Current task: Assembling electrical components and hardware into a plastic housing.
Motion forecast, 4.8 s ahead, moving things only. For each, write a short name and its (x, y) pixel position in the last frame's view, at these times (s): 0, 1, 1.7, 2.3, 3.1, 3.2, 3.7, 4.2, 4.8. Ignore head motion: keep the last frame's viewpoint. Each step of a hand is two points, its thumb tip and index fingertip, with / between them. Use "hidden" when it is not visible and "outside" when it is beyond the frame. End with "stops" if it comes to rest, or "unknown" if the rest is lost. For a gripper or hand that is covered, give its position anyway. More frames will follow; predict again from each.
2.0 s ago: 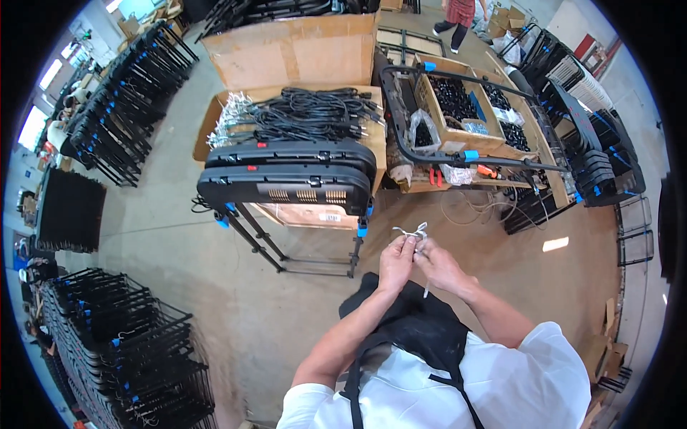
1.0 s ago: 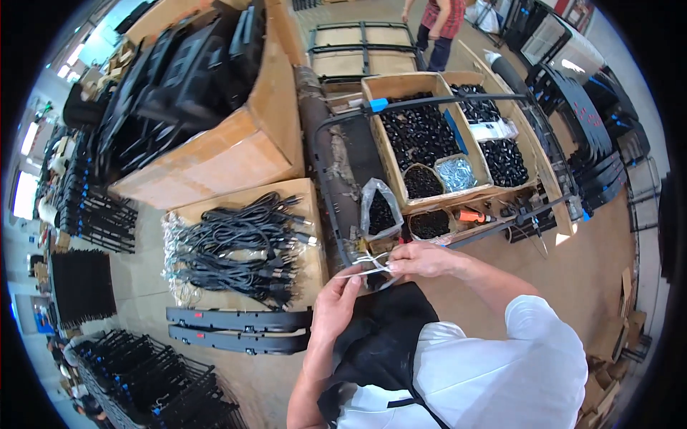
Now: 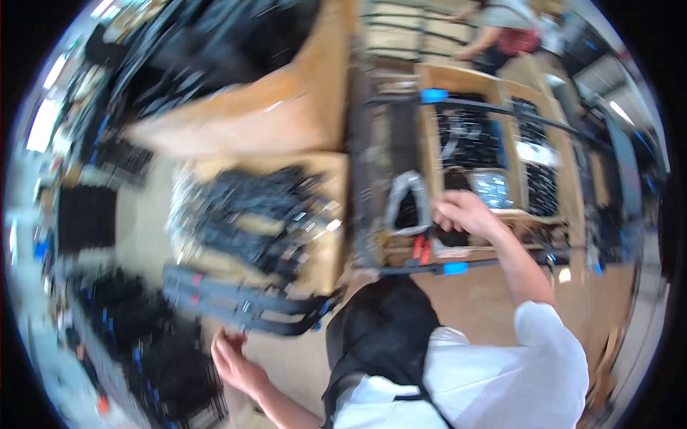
black power cord: hidden hidden (226, 229) (215, 216) (441, 251) (448, 247) (495, 270) (476, 348) (437, 365)
left hand: (222, 337)/(226, 327) (254, 334)/(262, 328) (212, 218)/(211, 220) (212, 204)/(210, 212) (439, 293)/(446, 303) (448, 295)/(450, 305) (397, 337)/(379, 324) (412, 373)/(409, 334) (405, 371)/(403, 365)
right hand: (444, 207)/(438, 209) (469, 298)/(467, 296) (536, 291)/(534, 288) (518, 304)/(516, 300) (461, 171)/(456, 190) (468, 154)/(468, 169) (518, 209)/(511, 234) (473, 334)/(474, 349) (441, 370)/(426, 363)

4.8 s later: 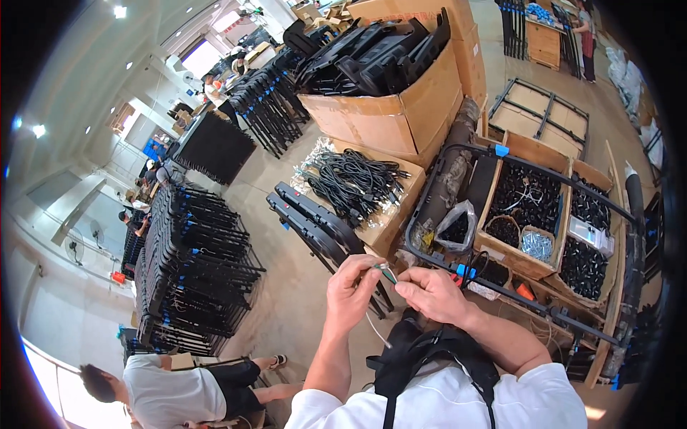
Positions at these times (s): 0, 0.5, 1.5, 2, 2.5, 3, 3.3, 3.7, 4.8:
black power cord: (401, 287) (363, 302) (387, 305) (432, 288) (426, 294) (426, 295) (421, 293) (419, 289) (428, 281)
left hand: (377, 271)/(378, 264) (318, 286)/(322, 281) (385, 285)/(386, 287) (430, 270)/(433, 276) (426, 273)/(427, 279) (425, 272)/(428, 279) (424, 270)/(428, 278) (420, 273)/(422, 277) (422, 294)/(426, 306)
right hand: (401, 286)/(396, 286) (366, 297)/(365, 318) (393, 297)/(400, 284) (436, 281)/(431, 288) (430, 287)/(423, 293) (431, 285)/(425, 293) (426, 283)/(420, 291) (426, 280)/(419, 287) (431, 251)/(437, 261)

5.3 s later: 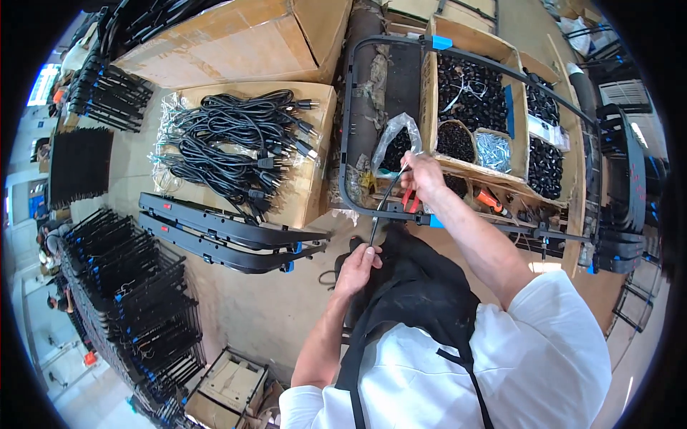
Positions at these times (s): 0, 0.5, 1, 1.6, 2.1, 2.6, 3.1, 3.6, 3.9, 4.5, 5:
black power cord: (378, 220) (375, 200) (373, 194) (376, 198) (375, 195) (377, 191) (382, 197) (379, 201) (384, 200) (349, 228) (355, 222)
small black cord clip: hidden hidden hidden hidden hidden (388, 225) (405, 285) (380, 221) (384, 222) (382, 217) (379, 213)
left hand: (374, 251)/(380, 249) (376, 223)/(384, 224) (377, 222)/(385, 223) (380, 222)/(386, 226) (381, 219)/(388, 223) (383, 219)/(389, 222) (382, 216)/(386, 218) (377, 217)/(378, 221) (382, 219)/(384, 227) (381, 227)/(383, 220) (379, 218)/(382, 215)
right hand: (404, 152)/(400, 164) (373, 148)/(378, 162) (356, 150)/(367, 163) (397, 163)/(398, 160) (393, 154)/(396, 152) (404, 239)/(397, 227) (407, 282)/(403, 282) (384, 215)/(379, 215) (387, 217)/(381, 217) (383, 226)/(378, 218) (388, 218)/(384, 210)

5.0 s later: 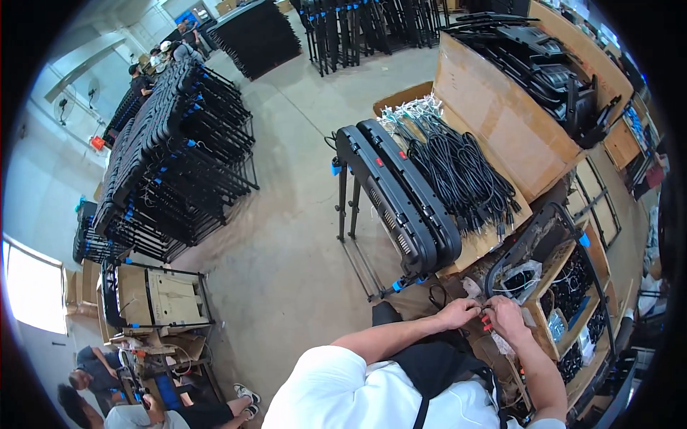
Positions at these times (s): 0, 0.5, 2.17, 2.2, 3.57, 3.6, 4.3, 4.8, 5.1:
black power cord: (462, 300) (458, 303) (473, 311) (473, 311) (463, 304) (463, 305) (468, 312) (474, 300) (473, 305)
red-handled pliers: hidden hidden (457, 345) (458, 346) (469, 329) (469, 330) (464, 330) (475, 321) (475, 315)
left hand: (479, 311)/(477, 311) (476, 313)/(475, 316) (469, 314)/(466, 318) (469, 314)/(466, 318) (497, 296)/(488, 286) (498, 296)/(489, 287) (502, 296)/(492, 289) (499, 283)/(489, 277) (500, 290)/(494, 284)
right hand: (488, 314)/(490, 307) (483, 316)/(482, 312) (449, 351)/(457, 346) (449, 353)/(460, 345) (452, 339)/(482, 322) (451, 338)/(481, 322) (449, 336)/(469, 322) (464, 322)/(468, 326) (475, 316)/(472, 317)

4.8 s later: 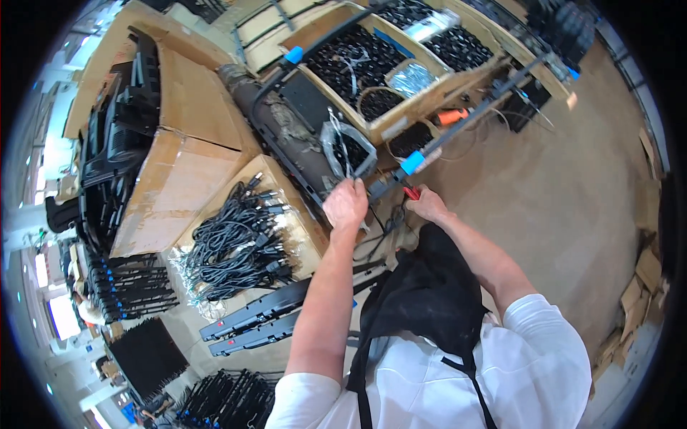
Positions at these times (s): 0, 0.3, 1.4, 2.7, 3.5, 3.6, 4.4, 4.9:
black power cord: (376, 218) (382, 224) (382, 250) stops
red-handled pliers: (410, 191) (406, 181) (413, 175) stops
black vented plastic housing: hidden hidden (49, 127) (325, 141) (323, 148) (322, 148) (312, 133) (312, 133)
orange pneumatic screwdriver: (453, 116) (453, 116) (453, 116) (453, 116) (453, 116) (453, 116) (453, 116) (483, 116)
right hand: (410, 204)/(417, 193) (409, 179)/(409, 182) outside (362, 112)/(363, 111) (456, 104)/(451, 104) (469, 109)/(463, 111) (463, 127)/(460, 134) (474, 117)/(471, 120)

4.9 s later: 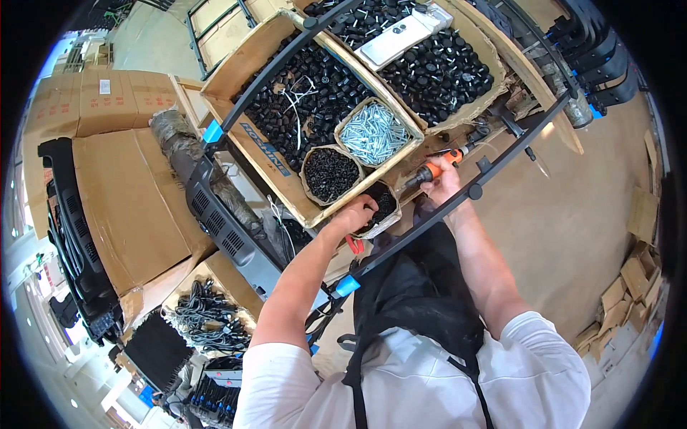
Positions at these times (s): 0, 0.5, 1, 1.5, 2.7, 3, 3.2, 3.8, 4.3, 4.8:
black vented plastic housing: (229, 232) (229, 232) (229, 232) (229, 232) (249, 241) (247, 239) (247, 242) (247, 249) (252, 254) (252, 254)
orange pneumatic screwdriver: (440, 164) (483, 231) (415, 246) (233, 303) (190, 286) (190, 283) (193, 286) (197, 286) (209, 312) (345, 338)
handful of small black screws: (370, 208) (370, 219) (336, 237) (264, 268) hidden hidden hidden hidden hidden (354, 303)
left hand: (367, 213)/(371, 210) (370, 206)/(378, 209) (324, 225)/(334, 222) (248, 266)/(255, 258) (276, 278)/(274, 278) (275, 278)/(274, 277) (275, 277)/(274, 277) (272, 276)/(271, 277) (265, 309)/(265, 298) (340, 301)/(349, 294)
right hand: (430, 157)/(428, 158) (474, 230)/(477, 208) (403, 246)/(390, 201) (256, 293)/(226, 266) (213, 279)/(194, 258) (212, 277)/(196, 259) (215, 280)/(199, 265) (218, 279)/(207, 271) (228, 300)/(202, 277) (358, 325)/(331, 298)

